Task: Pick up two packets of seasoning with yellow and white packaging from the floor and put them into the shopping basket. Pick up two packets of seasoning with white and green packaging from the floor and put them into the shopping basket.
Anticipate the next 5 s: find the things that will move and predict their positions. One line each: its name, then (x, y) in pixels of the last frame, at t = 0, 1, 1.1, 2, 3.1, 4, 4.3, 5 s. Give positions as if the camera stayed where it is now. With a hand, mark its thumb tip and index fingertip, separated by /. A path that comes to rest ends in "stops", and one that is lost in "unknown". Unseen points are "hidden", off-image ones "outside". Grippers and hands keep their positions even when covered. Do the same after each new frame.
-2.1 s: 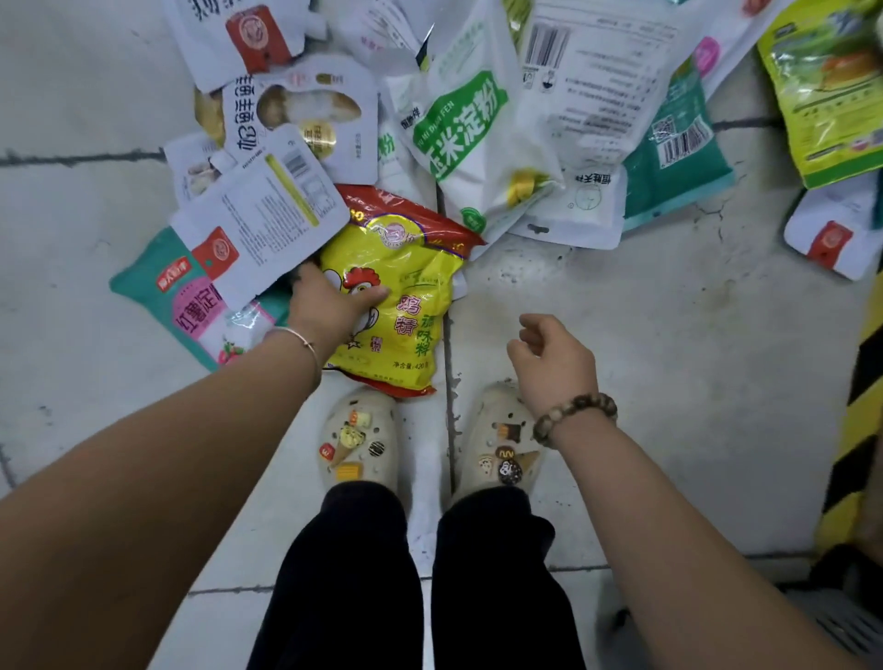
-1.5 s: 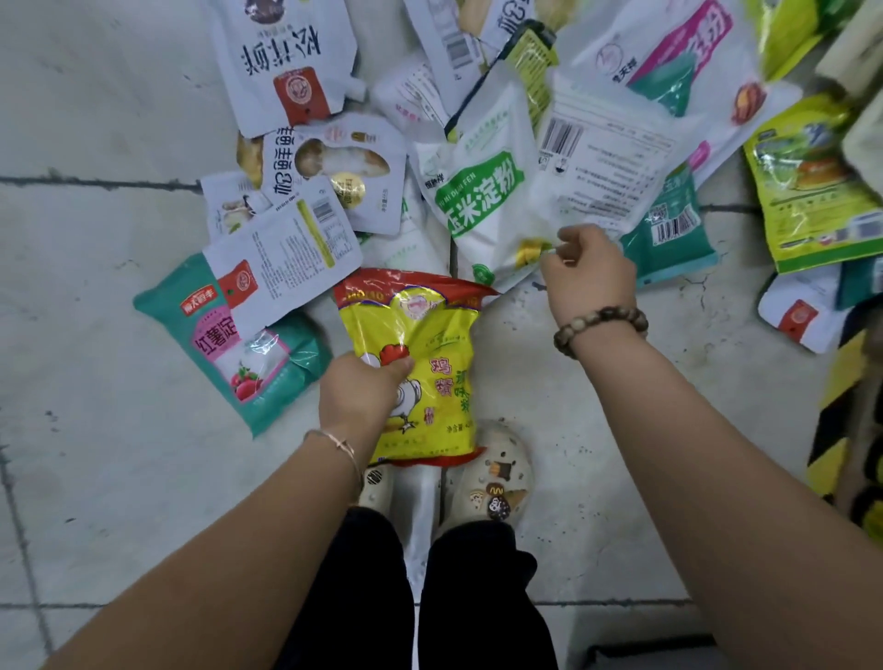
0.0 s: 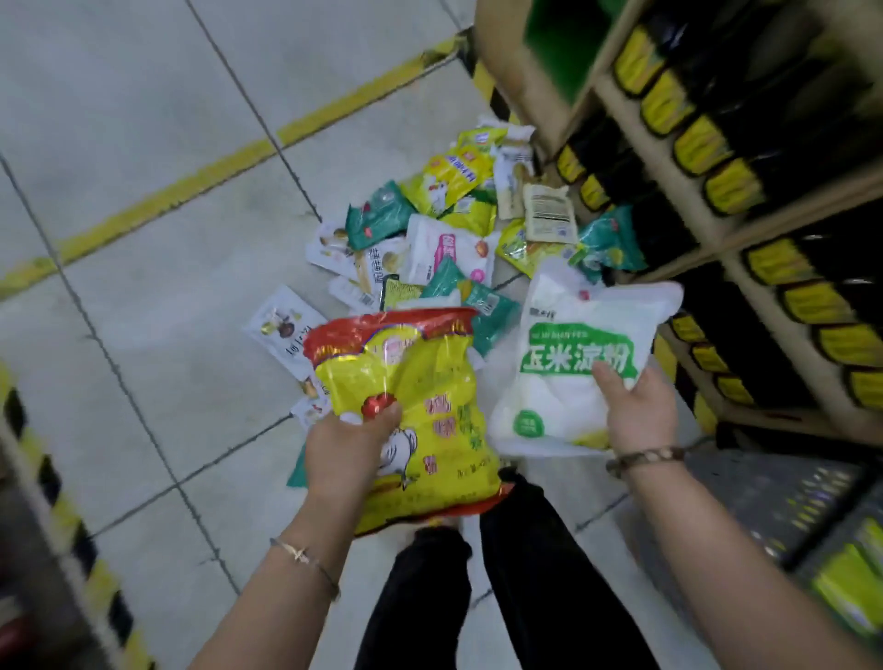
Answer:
yellow chicken seasoning bag with red edges: (407, 419) hidden hidden outside (811, 622) (856, 625) (856, 640) (856, 640)
white corn starch bag with green label: (577, 359) hidden hidden outside outside outside outside outside

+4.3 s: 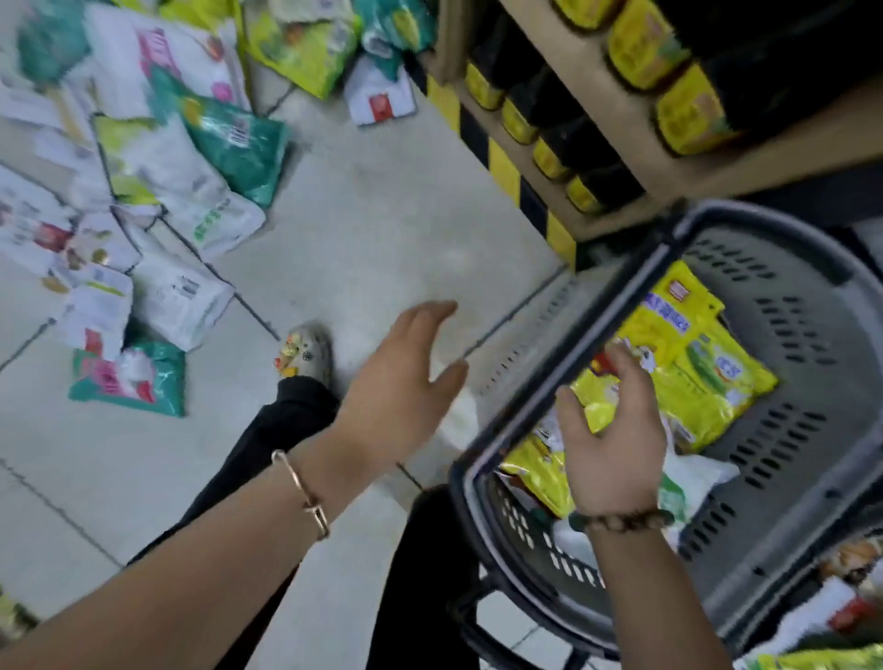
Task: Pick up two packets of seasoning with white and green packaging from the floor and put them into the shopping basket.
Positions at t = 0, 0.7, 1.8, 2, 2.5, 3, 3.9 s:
white corn starch bag with printed back and barcode: (193, 191) (193, 191) (204, 194) (204, 196) (147, 191) (83, 128) (335, 244)
teal corn starch bag: (228, 135) (228, 135) (211, 137) (216, 140) (206, 128) (198, 109) (506, 348)
left hand: (462, 358)/(457, 296) (140, 191)/(118, 155) (174, 174)/(177, 203) (170, 176)/(177, 197) (107, 162)/(112, 191) (24, 66)/(16, 106) (334, 172)/(312, 214)
right hand: (562, 386)/(607, 342) (264, 135)/(294, 95) (206, 138)/(233, 107) (214, 137)/(238, 122) (218, 123)/(223, 123) (220, 113)/(228, 103) (557, 362)/(545, 383)

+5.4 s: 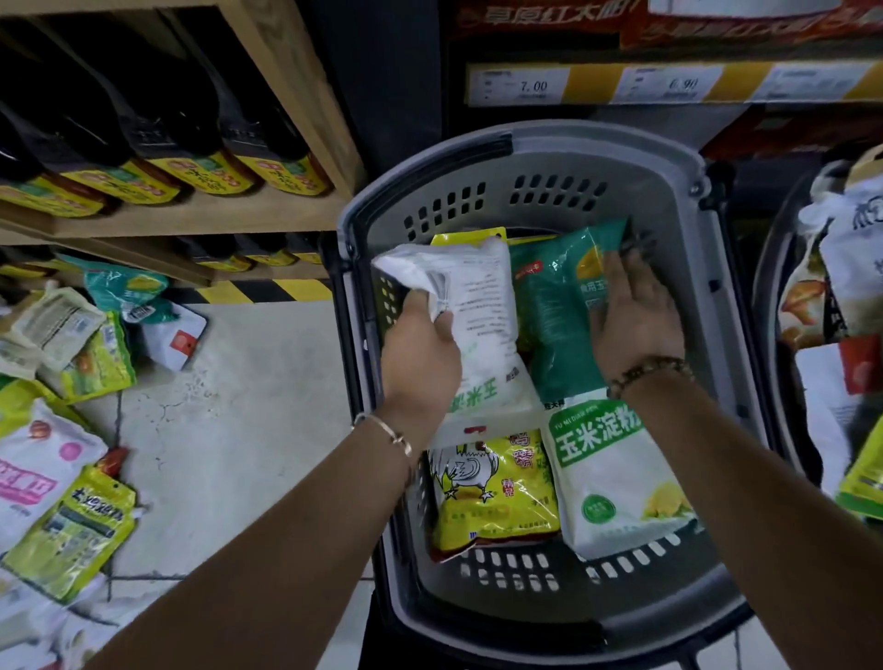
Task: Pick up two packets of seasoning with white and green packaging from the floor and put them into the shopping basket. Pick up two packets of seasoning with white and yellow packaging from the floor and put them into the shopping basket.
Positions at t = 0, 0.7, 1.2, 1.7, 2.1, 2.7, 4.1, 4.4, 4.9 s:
white corn starch bag with printed back and barcode: (472, 338) (468, 310) (458, 296) (463, 318) stops
teal corn starch bag: (568, 307) (579, 301) stops
white and pink sweet potato starch bag: (35, 470) (35, 470) (35, 470) (35, 470) (35, 470) (35, 470) outside outside (61, 604)
left hand: (438, 308)/(428, 307) (497, 365)/(480, 311) (484, 348)/(463, 296) (129, 451)/(112, 400) outside outside outside/(30, 569) outside/(14, 578) (41, 622)/(55, 619)
right hand: (596, 311)/(618, 249) (537, 352)/(551, 302) (534, 337)/(543, 297) (274, 408)/(251, 367) (49, 482)/(31, 441) outside outside outside (61, 539)/(54, 500)

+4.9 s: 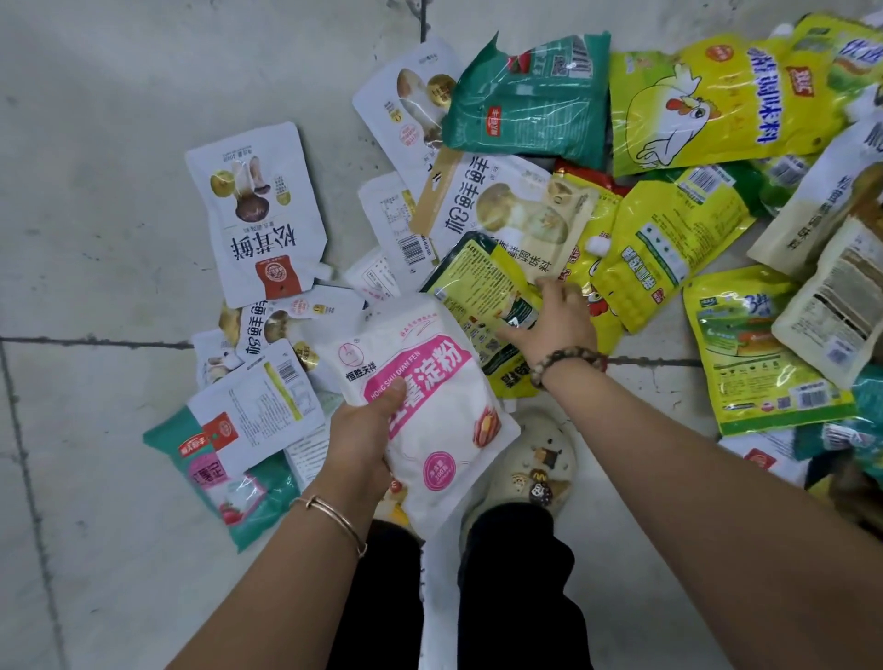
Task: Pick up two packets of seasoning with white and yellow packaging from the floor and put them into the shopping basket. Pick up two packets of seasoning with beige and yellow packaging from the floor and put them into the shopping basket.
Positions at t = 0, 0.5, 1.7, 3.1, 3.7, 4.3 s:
white and pink sweet potato starch bag: (428, 401) (401, 398) outside outside outside outside
yellow chicken sauce pouch with dark green edge: (490, 307) (496, 323) outside outside outside outside
left hand: (407, 382)/(403, 383) (388, 378)/(382, 378) outside outside outside outside
right hand: (492, 321)/(540, 283) (508, 321)/(540, 332) outside outside outside outside

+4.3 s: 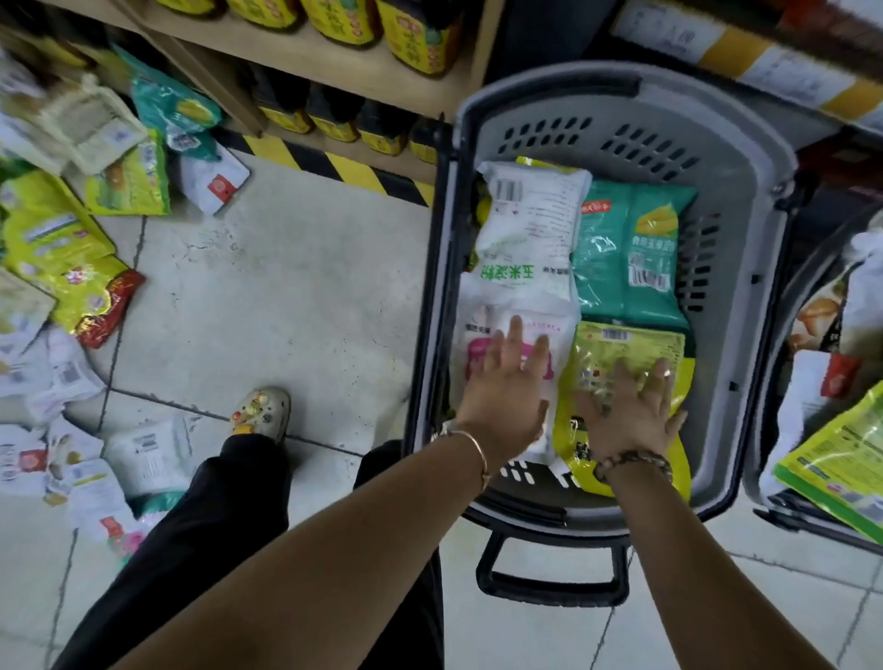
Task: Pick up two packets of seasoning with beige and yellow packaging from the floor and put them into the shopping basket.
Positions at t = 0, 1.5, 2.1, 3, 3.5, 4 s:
beige and white mushroom seasoning pouch: (92, 124) (92, 124) (59, 104) (79, 219) (75, 228) (115, 158)
yellow-green spouted seasoning pouch: (128, 180) (128, 180) (128, 180) (138, 181) (154, 186) (153, 146)
left hand: (540, 395)/(540, 328) (106, 213)/(97, 203) (76, 176)/(74, 166) (45, 209)/(51, 204) (42, 213)/(52, 210) (80, 140)/(74, 132)
right hand: (578, 389)/(619, 352) (140, 185)/(140, 151) (84, 117)/(65, 98) (121, 184)/(120, 130) (144, 169)/(171, 137) (181, 127)/(189, 114)

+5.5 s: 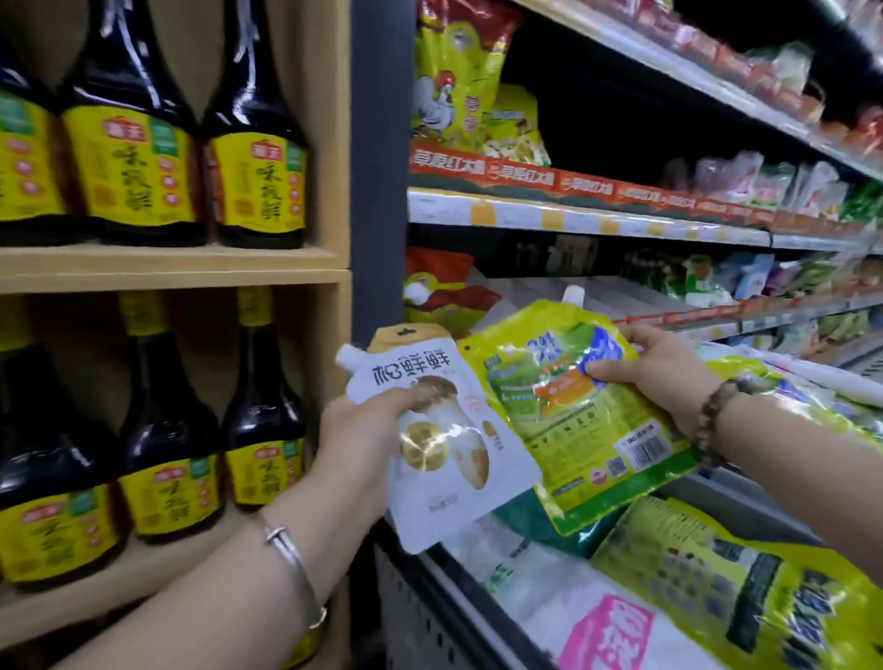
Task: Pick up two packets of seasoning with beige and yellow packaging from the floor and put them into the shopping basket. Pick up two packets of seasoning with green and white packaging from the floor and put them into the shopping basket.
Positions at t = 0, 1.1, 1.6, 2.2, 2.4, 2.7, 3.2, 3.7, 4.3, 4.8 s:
beige and white mushroom seasoning pouch: (435, 435) (475, 527) (467, 512) hidden hidden hidden hidden hidden hidden hidden
yellow-green spouted seasoning pouch: (579, 407) (565, 502) (559, 499) (537, 554) hidden hidden hidden hidden hidden hidden
left hand: (434, 399)/(429, 386) (517, 582)/(492, 498) (516, 571)/(495, 502) (214, 527)/(218, 474) outside outside outside unknown
right hand: (580, 377)/(593, 354) (536, 524)/(527, 474) (523, 522)/(518, 470) (309, 481)/(315, 421) (55, 603)/(69, 514) outside outside outside outside unknown

